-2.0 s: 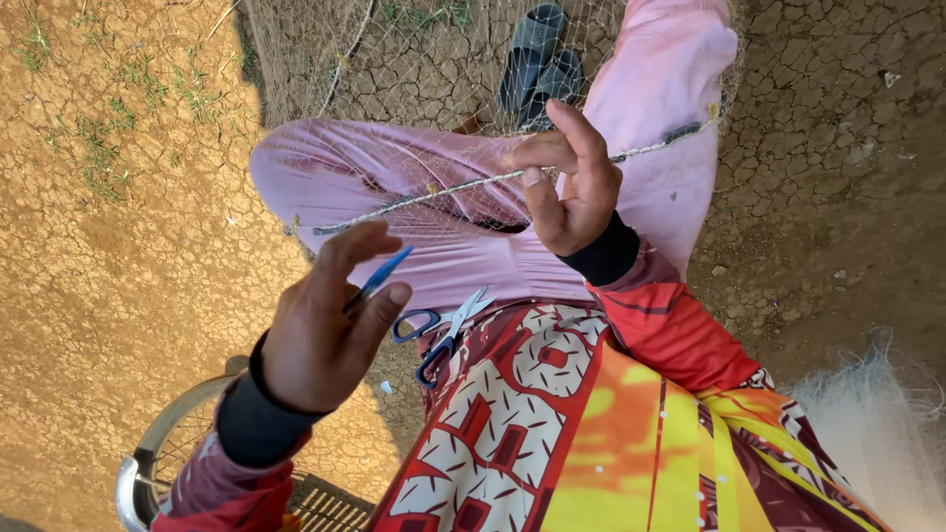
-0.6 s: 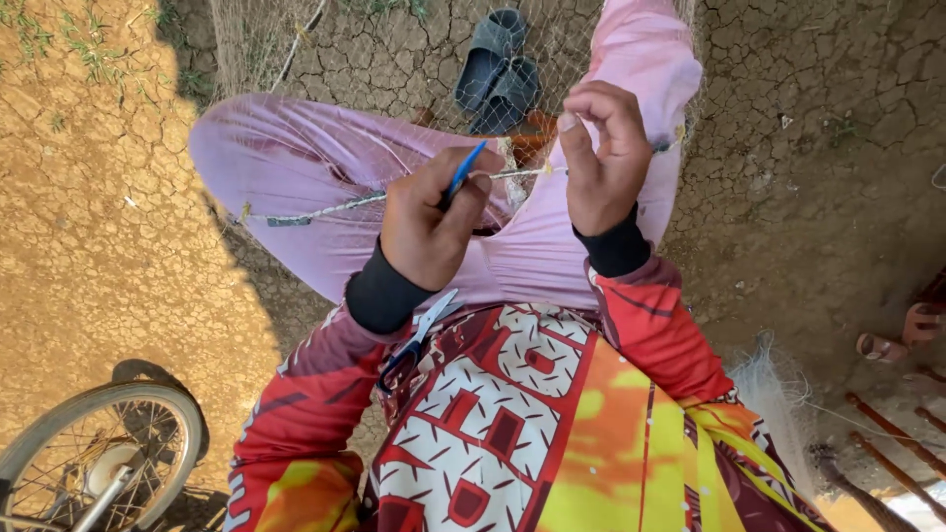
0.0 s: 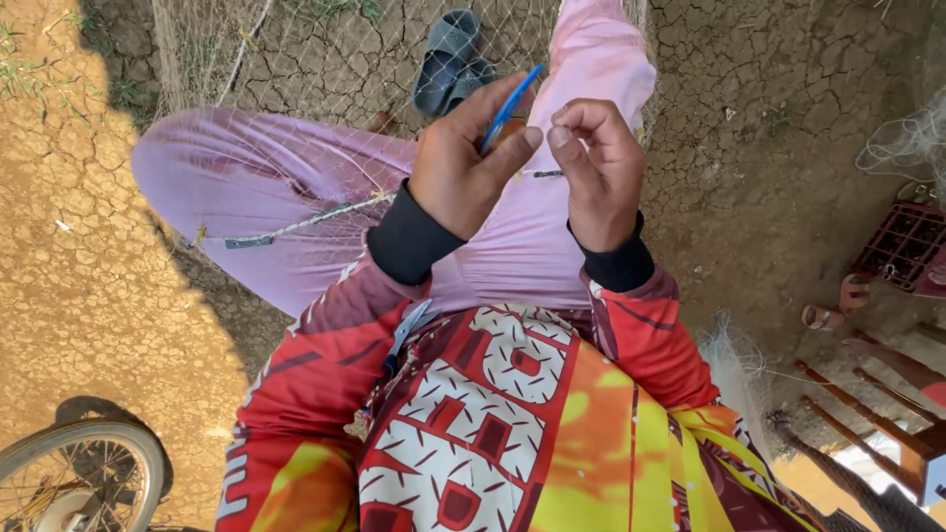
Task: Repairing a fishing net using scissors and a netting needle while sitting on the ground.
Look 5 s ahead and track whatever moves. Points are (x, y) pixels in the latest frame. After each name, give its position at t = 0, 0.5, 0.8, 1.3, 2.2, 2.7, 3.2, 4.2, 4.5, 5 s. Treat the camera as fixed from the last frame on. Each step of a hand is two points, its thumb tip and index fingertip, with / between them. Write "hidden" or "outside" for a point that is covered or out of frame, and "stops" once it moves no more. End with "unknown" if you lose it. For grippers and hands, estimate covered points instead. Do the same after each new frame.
blue netting needle: (500, 121) (446, 132) (432, 135) (453, 188) (472, 177) (475, 180) (431, 270) (331, 295) stops
blue-handled scissors: (402, 334) (402, 334) (402, 334) (402, 334) hidden hidden hidden (385, 345) (390, 340) (372, 414)
fishing net with weighted rope edge: (414, 133) (388, 147) (388, 146) (394, 149) (407, 136) (404, 137) (414, 143) (388, 169) (386, 164) (374, 178)
left hand: (532, 139)/(530, 81) (493, 159)/(492, 163) (492, 175)/(487, 146) (496, 203)/(494, 189) (497, 190)/(498, 194) (498, 195)/(494, 198) (431, 259)/(449, 235) (374, 377)/(370, 350) (391, 373)/(368, 330) (415, 447)/(377, 360)
right hand: (556, 134)/(558, 126) (555, 158)/(561, 149) (554, 160)/(555, 156) (508, 186)/(503, 162) (516, 194)/(520, 171) (503, 193)/(499, 172) (509, 189)/(506, 189) (512, 212)/(504, 203) (511, 212)/(498, 196) (508, 216)/(491, 196)

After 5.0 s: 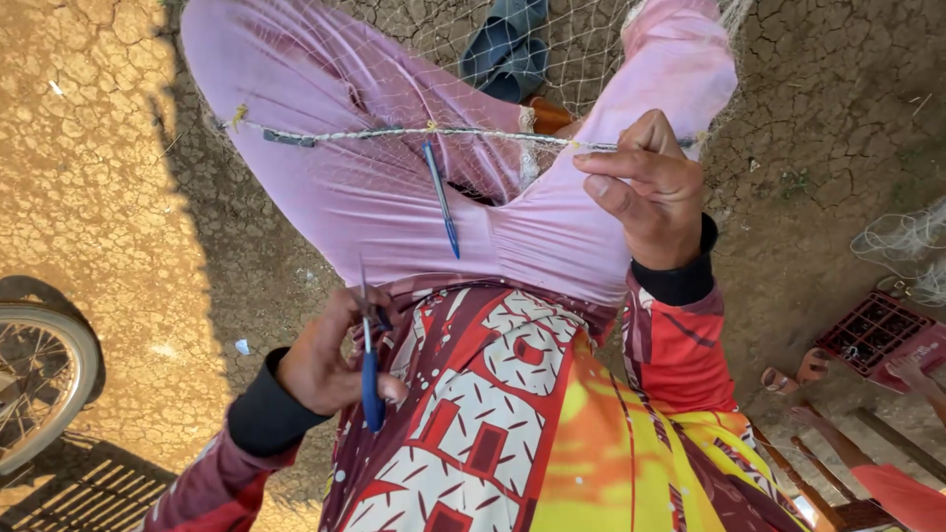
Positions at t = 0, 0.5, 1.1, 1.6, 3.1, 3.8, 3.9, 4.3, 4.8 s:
blue netting needle: (442, 199) (442, 199) (442, 199) (442, 199) (467, 283) (561, 313) (543, 187) (586, 130) (581, 176)
blue-handled scissors: (370, 352) (527, 228) (541, 205) (540, 204) (608, 295) stops
fishing net with weighted rope edge: (466, 100) (464, 97) (464, 95) (467, 96) (518, 86) (521, 98) (521, 93) (531, 92) (537, 95)
left hand: (410, 395)/(391, 298) (513, 256)/(525, 187) (521, 230)/(537, 160) (524, 235)/(542, 166) (472, 307)/(480, 305) (513, 313)/(542, 283) (539, 200)/(561, 176) (608, 157)/(613, 154) (597, 176)/(598, 173)
right hand: (590, 181)/(579, 156) (592, 181)/(582, 153) (582, 181)/(580, 162) (586, 177)/(583, 158) (605, 126)/(620, 113) (606, 110)/(614, 103) (603, 126)/(614, 118) (626, 164)/(633, 158) (623, 173)/(623, 156)

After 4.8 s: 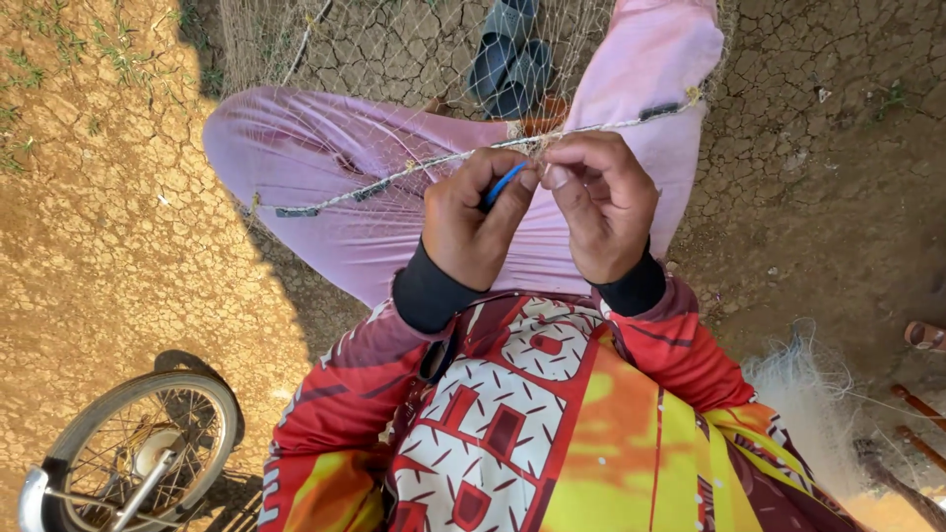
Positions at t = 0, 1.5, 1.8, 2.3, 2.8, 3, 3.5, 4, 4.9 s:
blue netting needle: (498, 186) (505, 178) (508, 171) (509, 186) (510, 185) (490, 186) (526, 196) (440, 217) (393, 281)
fishing net with weighted rope edge: (451, 121) (464, 113) (464, 115) (477, 119) (473, 121) (481, 121) (476, 126) (473, 125) (481, 127)
left hand: (531, 177)/(534, 174) (496, 177)/(501, 178) (498, 173)/(495, 176) (503, 184)/(500, 192) (529, 194)/(523, 157) (513, 193)/(472, 158) (546, 219)/(551, 196) (470, 225)/(458, 184) (425, 284)/(438, 261)
right hand: (557, 168)/(554, 150) (567, 215)/(554, 196) (560, 217)/(556, 200) (580, 208)/(558, 197) (620, 183)/(543, 167) (591, 187)/(545, 165) (593, 171)/(538, 149) (547, 168)/(556, 137) (543, 146)/(556, 137)

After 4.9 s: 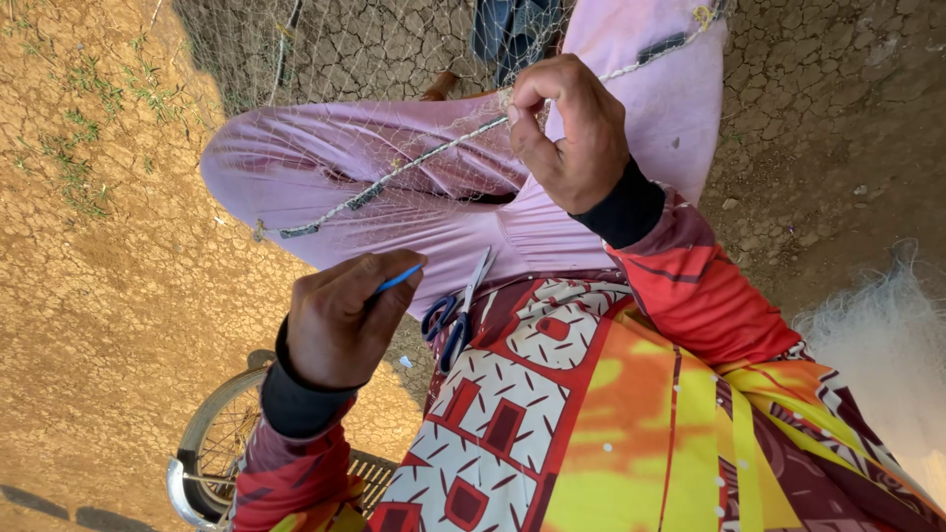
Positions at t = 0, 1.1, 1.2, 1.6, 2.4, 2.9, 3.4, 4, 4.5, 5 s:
blue netting needle: (384, 287) (476, 153) (476, 151) (482, 142) (378, 311) (504, 293) (453, 254) (461, 170) (490, 131) (85, 313)
left hand: (412, 286)/(420, 262) (462, 149)/(434, 156) (460, 149)/(437, 152) (468, 141)/(451, 146) (367, 333)/(369, 304) (501, 312)/(519, 274) (461, 255)/(479, 216) (465, 174)/(467, 136) (496, 150)/(485, 110) (117, 326)/(122, 293)
right hand: (519, 115)/(525, 104) (539, 140)/(535, 144) (539, 143)/(532, 145) (530, 147)/(524, 144) (496, 142)/(502, 135) (498, 158)/(504, 157) (531, 162)/(522, 171) (532, 150)/(507, 168) (492, 154)/(490, 141) (486, 157)/(482, 148)

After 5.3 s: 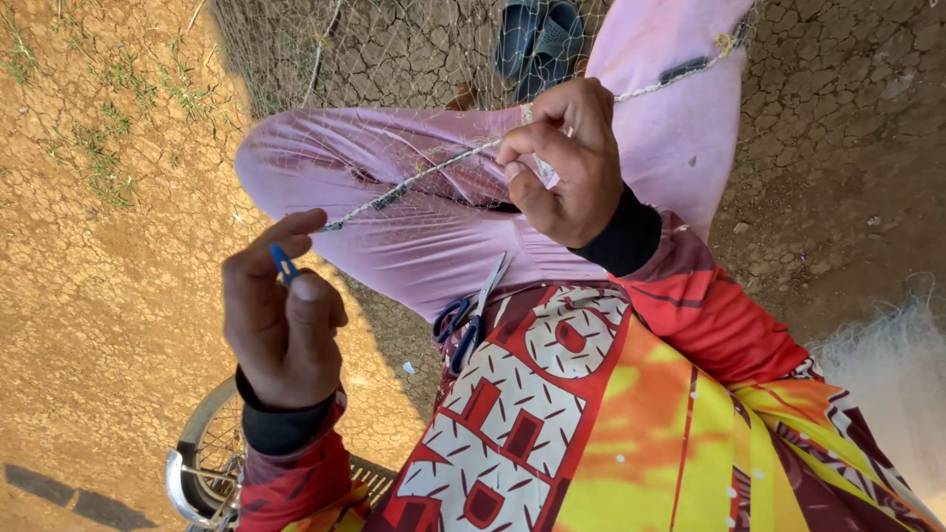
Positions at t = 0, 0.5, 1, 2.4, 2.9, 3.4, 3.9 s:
blue netting needle: (285, 267) (467, 293) (456, 272) (512, 178) (514, 410) (561, 392) (589, 427)
fishing net with weighted rope edge: (466, 121) (460, 119) (459, 154) (469, 139) (482, 125) (480, 119) (475, 128)
left hand: (304, 279)/(295, 253) (469, 299)/(480, 279) (469, 272)/(483, 256) (556, 172)/(562, 175) (540, 371)/(540, 340) (523, 359)/(551, 333) (541, 153)/(546, 153)
right hand: (514, 170)/(513, 169) (562, 177)/(571, 176) (594, 149)/(539, 130) (578, 169)/(571, 168) (566, 168)/(560, 160) (571, 169)/(558, 149) (577, 191)/(538, 166)

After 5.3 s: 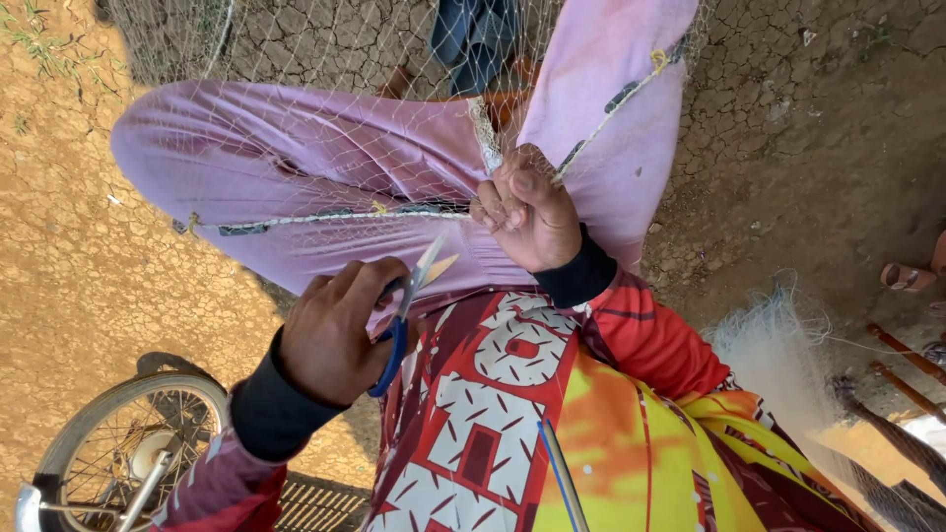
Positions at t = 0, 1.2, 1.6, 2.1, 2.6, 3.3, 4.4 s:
blue-handled scissors: (402, 307) (445, 245) (444, 245) (435, 258) (425, 258) (459, 162) (408, 160)
fishing net with weighted rope edge: (429, 148) (432, 153) (432, 152) (433, 153) (434, 153) (387, 148) (359, 157)
left hand: (422, 328)/(407, 269) (432, 265)/(431, 214) (422, 263)/(432, 215) (419, 278)/(423, 222) (440, 285)/(423, 218) (516, 167)/(460, 117) (469, 171)/(425, 126)
right hand: (517, 181)/(507, 174) (513, 182)/(521, 207) (513, 182)/(509, 181) (517, 181)/(504, 169) (523, 184)/(513, 180) (510, 193)/(522, 184) (523, 163)/(516, 161)

